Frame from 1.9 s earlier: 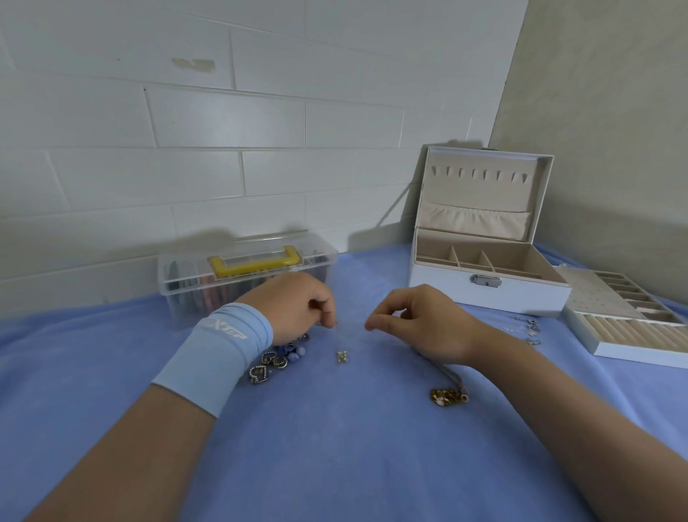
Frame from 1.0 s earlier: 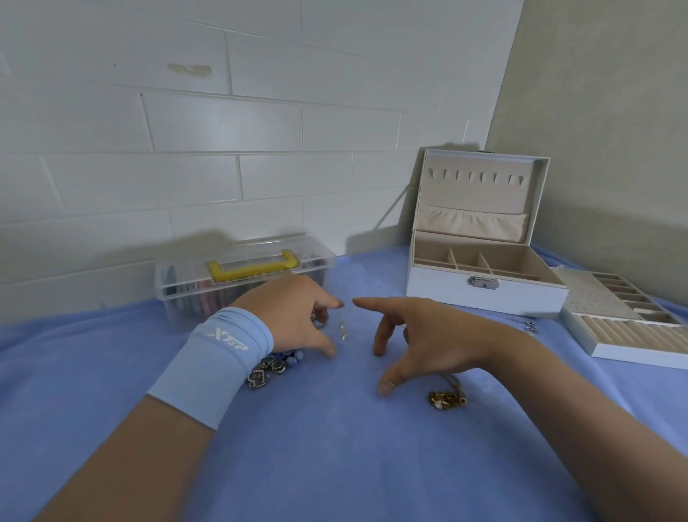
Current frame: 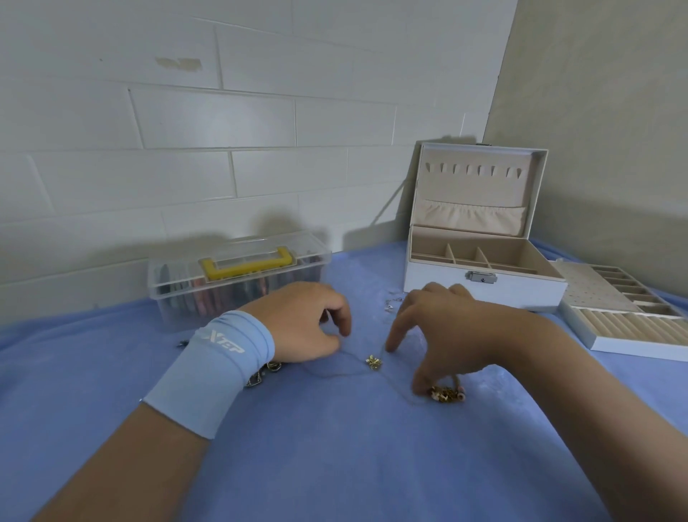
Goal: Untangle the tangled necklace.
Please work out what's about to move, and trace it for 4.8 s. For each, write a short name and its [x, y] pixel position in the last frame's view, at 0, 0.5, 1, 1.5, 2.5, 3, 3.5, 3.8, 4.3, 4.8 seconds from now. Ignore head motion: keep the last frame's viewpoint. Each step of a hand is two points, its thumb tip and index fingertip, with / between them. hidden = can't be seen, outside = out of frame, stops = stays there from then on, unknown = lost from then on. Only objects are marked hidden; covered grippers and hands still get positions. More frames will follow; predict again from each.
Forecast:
thin gold necklace with small pendant: [372, 363] [371, 360] [357, 326] [351, 314] [384, 335] [373, 387] [389, 385] stops
silver chain necklace with pendant: hidden hidden hidden hidden [350, 310] [351, 316] [353, 323] [355, 307] [418, 265] [454, 257]
left hand: [341, 340]/[348, 336] [364, 369]/[361, 353] [349, 318]/[348, 324] [334, 286]/[335, 298] [338, 281]/[338, 295] [336, 282]/[335, 296] [352, 302]/[350, 314] [369, 259]/[367, 273] [415, 176]/[417, 194] [363, 222]/[371, 232]
right hand: [407, 395]/[380, 345] [374, 359]/[373, 356] [374, 309]/[371, 317] [362, 317]/[366, 305] [366, 320]/[364, 322] [376, 373]/[360, 357] [385, 330]/[381, 338] [368, 302]/[361, 301] [394, 250]/[377, 248] [491, 267]/[481, 285]

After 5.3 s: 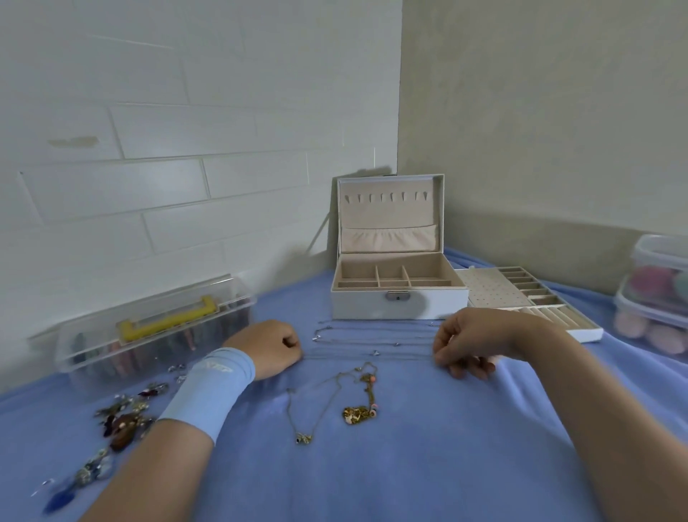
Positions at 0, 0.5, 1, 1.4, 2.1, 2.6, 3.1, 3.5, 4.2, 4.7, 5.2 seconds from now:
gold chain necklace with charms: [365, 403] [365, 403] [365, 403] [365, 403] [360, 421] [349, 419] [355, 395] [372, 389] [370, 355] [363, 358] [352, 340]
left hand: [295, 348]/[289, 360] [301, 353]/[298, 358] [328, 411]/[309, 397] [330, 420]/[312, 415] [340, 421]/[339, 430] [348, 388]/[330, 419] [335, 346]/[324, 383] [327, 351]/[325, 373] [321, 387]/[324, 397] [348, 344]/[360, 354] [319, 329]/[328, 349]
right hand: [439, 364]/[443, 365] [442, 359]/[458, 356] [353, 389]/[369, 382] [370, 413]/[369, 386] [389, 436]/[384, 426] [383, 421]/[387, 429] [339, 372]/[331, 358] [360, 354]/[361, 362] [388, 320]/[386, 319] [369, 326]/[375, 334] [370, 355]/[389, 362]

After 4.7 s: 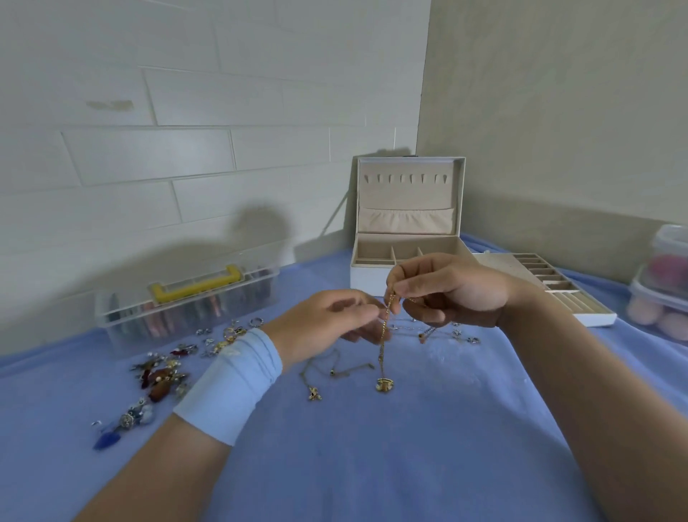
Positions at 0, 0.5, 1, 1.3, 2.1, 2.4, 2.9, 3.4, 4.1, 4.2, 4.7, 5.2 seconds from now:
gold chain necklace with charms: [387, 328] [375, 312] [370, 291] [360, 289] [334, 290] [320, 289] [318, 240] [357, 221] [379, 305] [386, 327] [397, 348] [394, 346]
left hand: [374, 314]/[385, 323] [345, 299]/[354, 318] [321, 291]/[329, 304] [304, 287]/[313, 303] [332, 278]/[342, 281] [315, 232]/[330, 242] [320, 156]/[334, 170] [335, 117]/[352, 130] [301, 292]/[297, 306] [308, 313]/[297, 326] [323, 340]/[305, 344] [326, 370]/[317, 360]
right hand: [396, 297]/[401, 304] [394, 324]/[411, 333] [396, 276]/[408, 294] [407, 259]/[434, 287] [337, 234]/[310, 221] [343, 234]/[320, 232] [323, 235]/[320, 246] [323, 281]/[322, 294] [450, 321]/[446, 332] [460, 337]/[457, 347] [474, 358]/[478, 356] [356, 361]/[348, 353]

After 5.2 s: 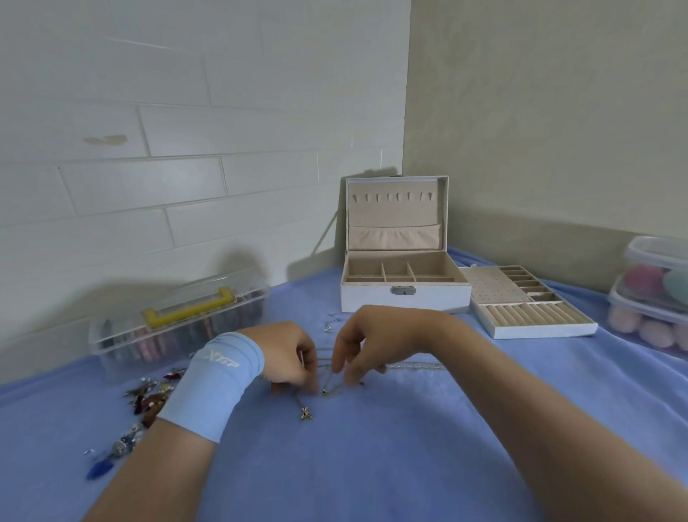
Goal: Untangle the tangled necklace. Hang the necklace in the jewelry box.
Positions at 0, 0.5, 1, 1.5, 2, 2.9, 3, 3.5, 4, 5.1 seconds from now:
thin gold necklace with small pendant: [317, 394] [315, 386] [318, 371] [317, 370] [318, 368] [365, 317] [368, 314] [364, 253] [364, 219] [362, 229]
left hand: [317, 388]/[309, 379] [323, 385]/[318, 387] [342, 311]/[347, 309] [333, 303]/[338, 311] [329, 296]/[337, 299] [309, 276]/[314, 298] [309, 258]/[311, 280] [352, 190]/[349, 208] [353, 185]/[350, 200] [346, 222]/[362, 225]
right hand: [347, 379]/[339, 371] [341, 339]/[345, 344] [348, 292]/[348, 310] [344, 293]/[338, 320] [335, 323]/[327, 307] [365, 274]/[360, 293] [364, 270]/[356, 289] [355, 206]/[354, 215] [366, 182]/[366, 186] [353, 209]/[350, 226]

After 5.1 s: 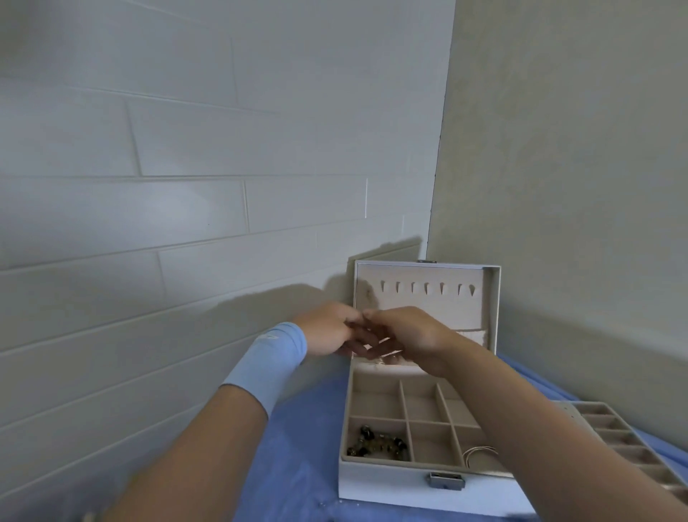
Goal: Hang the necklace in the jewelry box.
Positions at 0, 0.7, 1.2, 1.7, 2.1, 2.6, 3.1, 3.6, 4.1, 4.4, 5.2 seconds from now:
thin gold necklace with small pendant: [376, 344] [375, 309] [374, 311] [377, 300] [371, 304] stops
fine silver necklace: outside outside outside outside outside outside outside outside [395, 519] [419, 516] [425, 508]
left hand: [352, 332]/[376, 335] [388, 320]/[391, 323] [390, 292]/[396, 291] [371, 323]/[380, 324] [364, 336]/[377, 322] [368, 339]/[376, 311] [372, 394]/[370, 392] [335, 515]/[336, 512] [339, 454]/[342, 470] [349, 444]/[356, 465] [369, 425]/[377, 429]
right hand: [364, 314]/[359, 337] [383, 293]/[381, 304] [385, 314]/[383, 324] [401, 294]/[396, 302] [394, 309]/[386, 313] [399, 321]/[381, 329] [388, 388]/[382, 399] [389, 505]/outside [360, 485]/[355, 489] [379, 458]/[382, 461] [380, 441]/[380, 460]

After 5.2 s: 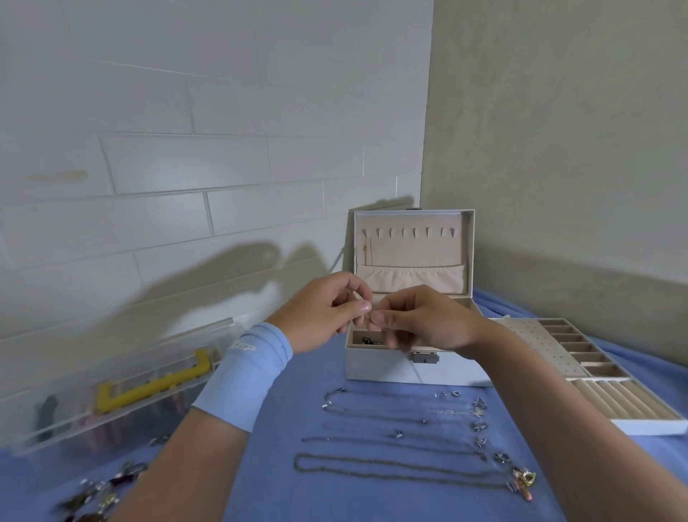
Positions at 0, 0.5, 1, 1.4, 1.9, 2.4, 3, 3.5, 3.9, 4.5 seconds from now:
fine silver necklace: [403, 353] [393, 355] [390, 354] [393, 352] [397, 325] [417, 239] [387, 252] [382, 257] [384, 267] [385, 245]
left hand: [364, 303]/[369, 304] [360, 326]/[358, 339] [360, 311]/[366, 314] [359, 304]/[366, 306] [369, 281]/[384, 311] [378, 213]/[380, 231] [363, 224]/[357, 234] [366, 234]/[355, 254] [370, 244]/[381, 251] [400, 265]/[404, 264]
right hand: [372, 316]/[373, 332] [367, 331]/[373, 343] [370, 322]/[374, 343] [369, 323]/[370, 336] [379, 271]/[372, 269] [381, 193]/[375, 198] [390, 220]/[395, 233] [392, 241]/[407, 247] [373, 262]/[368, 266] [385, 237]/[382, 246]

